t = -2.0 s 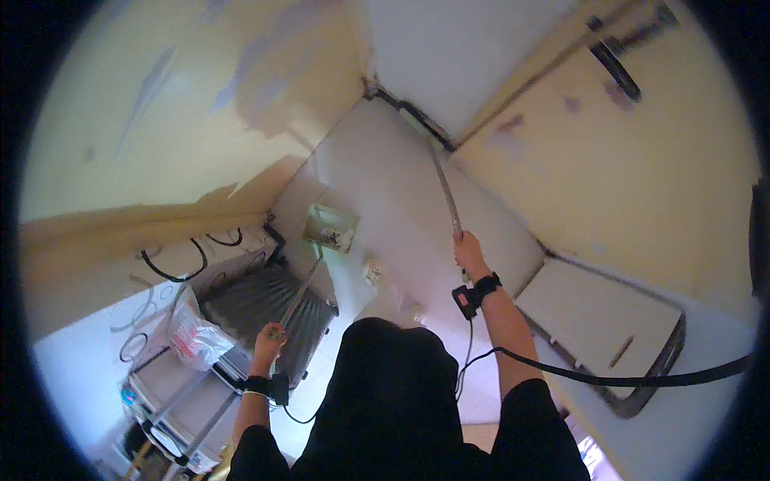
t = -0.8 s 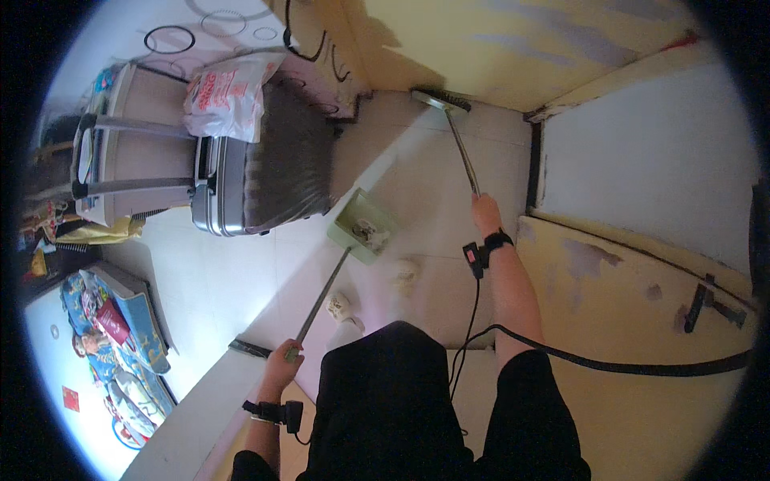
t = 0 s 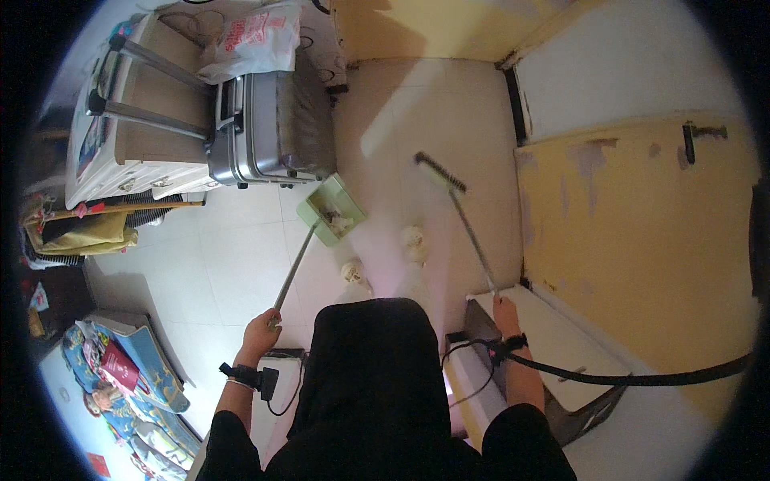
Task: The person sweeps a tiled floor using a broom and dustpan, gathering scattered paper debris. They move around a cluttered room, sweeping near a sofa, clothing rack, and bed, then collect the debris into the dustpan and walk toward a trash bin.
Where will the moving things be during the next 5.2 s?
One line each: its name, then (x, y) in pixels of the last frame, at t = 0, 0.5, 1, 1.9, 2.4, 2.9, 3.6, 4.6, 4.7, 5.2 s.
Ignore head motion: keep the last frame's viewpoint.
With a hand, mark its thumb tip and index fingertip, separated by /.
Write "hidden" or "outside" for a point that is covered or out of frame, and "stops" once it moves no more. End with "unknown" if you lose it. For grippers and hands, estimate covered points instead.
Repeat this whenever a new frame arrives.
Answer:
green broom with metal handle: (442, 176) (462, 188) (469, 230) (461, 293) (418, 292) (404, 247) (436, 147) (365, 137) (359, 129) (386, 219)
green long-handled dustpan: (331, 210) (336, 234) (335, 237) (329, 239) (320, 236) (315, 236) (329, 242) (336, 282) stops
crumpled white paper scraps: (336, 219) (339, 242) (339, 247) (333, 246) (325, 243) (319, 242) (331, 249) (341, 285) stops
left hand: (280, 328)/(277, 318) (279, 327)/(278, 319) (278, 308)/(280, 303) (278, 302)/(275, 297) (278, 299)/(274, 295) (276, 299)/(273, 296) (281, 308)/(278, 292) (314, 384)/(307, 378) (315, 387)/(308, 379) (313, 377)/(306, 369)
right hand: (495, 300)/(498, 302) (449, 302)/(451, 299) (454, 351)/(459, 350) (451, 369)/(445, 378) (407, 332)/(409, 332) (427, 308)/(426, 316) (479, 245)/(483, 257) (462, 211)/(471, 214) (440, 199)/(448, 201) (497, 288)/(504, 286)

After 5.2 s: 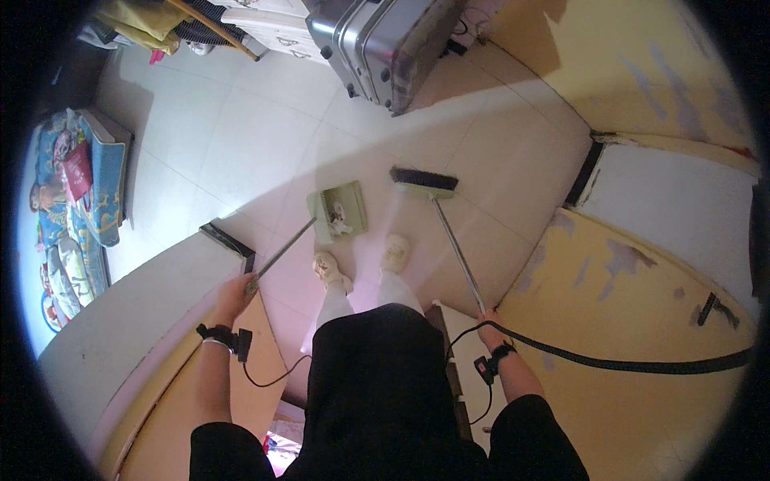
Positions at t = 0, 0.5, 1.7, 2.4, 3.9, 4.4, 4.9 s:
green broom with metal handle: (425, 184) (487, 185) (452, 239) (372, 182) (333, 212) (377, 191) (417, 186)
green long-handled dustpan: (338, 212) (354, 212) (321, 214) (309, 212) (289, 222) (289, 220) (271, 210)
crumpled white paper scraps: (339, 218) (353, 219) (320, 223) (307, 221) (289, 229) (289, 226) (273, 216)
left hand: (256, 289)/(254, 277) (268, 271)/(267, 261) (270, 228)/(268, 220) (274, 228)/(271, 220) (240, 240)/(244, 233) (233, 239)/(232, 232) (221, 241)/(218, 236)
right hand: (482, 315)/(488, 317) (504, 329)/(505, 333) (404, 311)/(393, 317) (365, 319)/(364, 325) (327, 330)/(327, 334) (403, 362)/(409, 355) (397, 302)/(400, 304)

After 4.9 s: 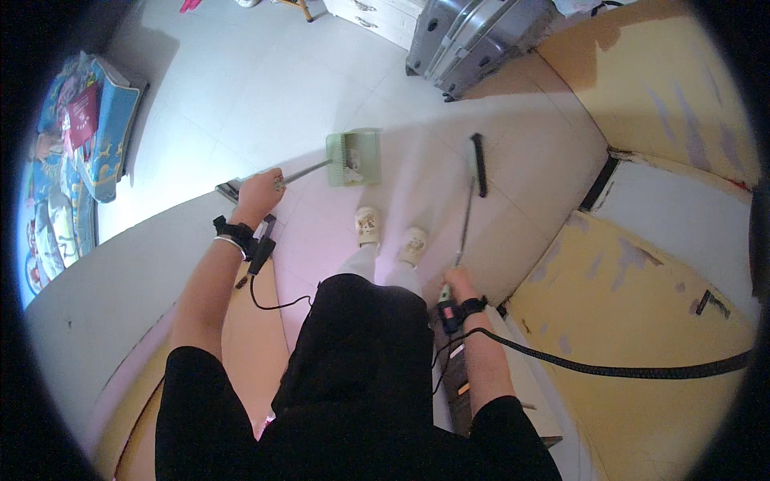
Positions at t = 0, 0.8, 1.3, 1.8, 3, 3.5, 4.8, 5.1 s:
green broom with metal handle: (476, 166) (379, 148) (378, 110) (385, 61) (337, 32) (273, 107) (241, 176) (208, 127)
green long-handled dustpan: (353, 159) (342, 160) (339, 154) (318, 153) (279, 187) (255, 190) (245, 180) (242, 172)
crumpled white paper scraps: (353, 166) (342, 165) (339, 161) (322, 157) (283, 187) (260, 189) hidden (246, 171)
left hand: (284, 185)/(279, 179) (281, 177)/(282, 174) (286, 188)/(282, 185) (290, 215)/(283, 218) (288, 268)/(288, 272) (270, 249)/(270, 255) (263, 237)/(264, 243) (264, 231)/(265, 239)
right hand: (446, 275)/(447, 278) (401, 277)/(402, 274) (444, 244)/(447, 239) (440, 159)/(444, 161) (416, 65)/(424, 66) (350, 168)/(355, 166) (318, 81)/(316, 80) (288, 58)/(291, 58)

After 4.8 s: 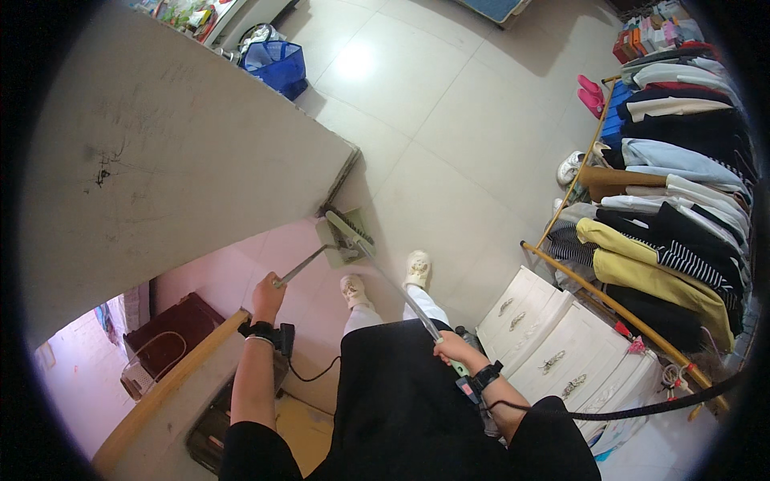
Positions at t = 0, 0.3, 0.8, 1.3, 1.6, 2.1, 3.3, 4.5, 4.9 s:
green broom with metal handle: (349, 232) (418, 184) (532, 184) (571, 137) (578, 115) (528, 54) outside outside outside
green long-handled dustpan: (344, 239) (354, 236) (395, 213) (431, 118) (436, 74) outside outside outside outside
crumpled white paper scraps: hidden (352, 242) (389, 222) (423, 135) (436, 98) outside outside hidden hidden
left hand: (283, 284)/(277, 282) (289, 291)/(281, 289) (315, 273)/(312, 273) (350, 202)/(348, 198) (351, 124)/(350, 123) (300, 13)/(293, 15) outside outside outside
right hand: (435, 349)/(437, 345) (467, 323)/(467, 322) (520, 301)/(523, 303) (561, 236)/(564, 241) (572, 183)/(577, 189) (575, 113)/(582, 113) outside outside outside

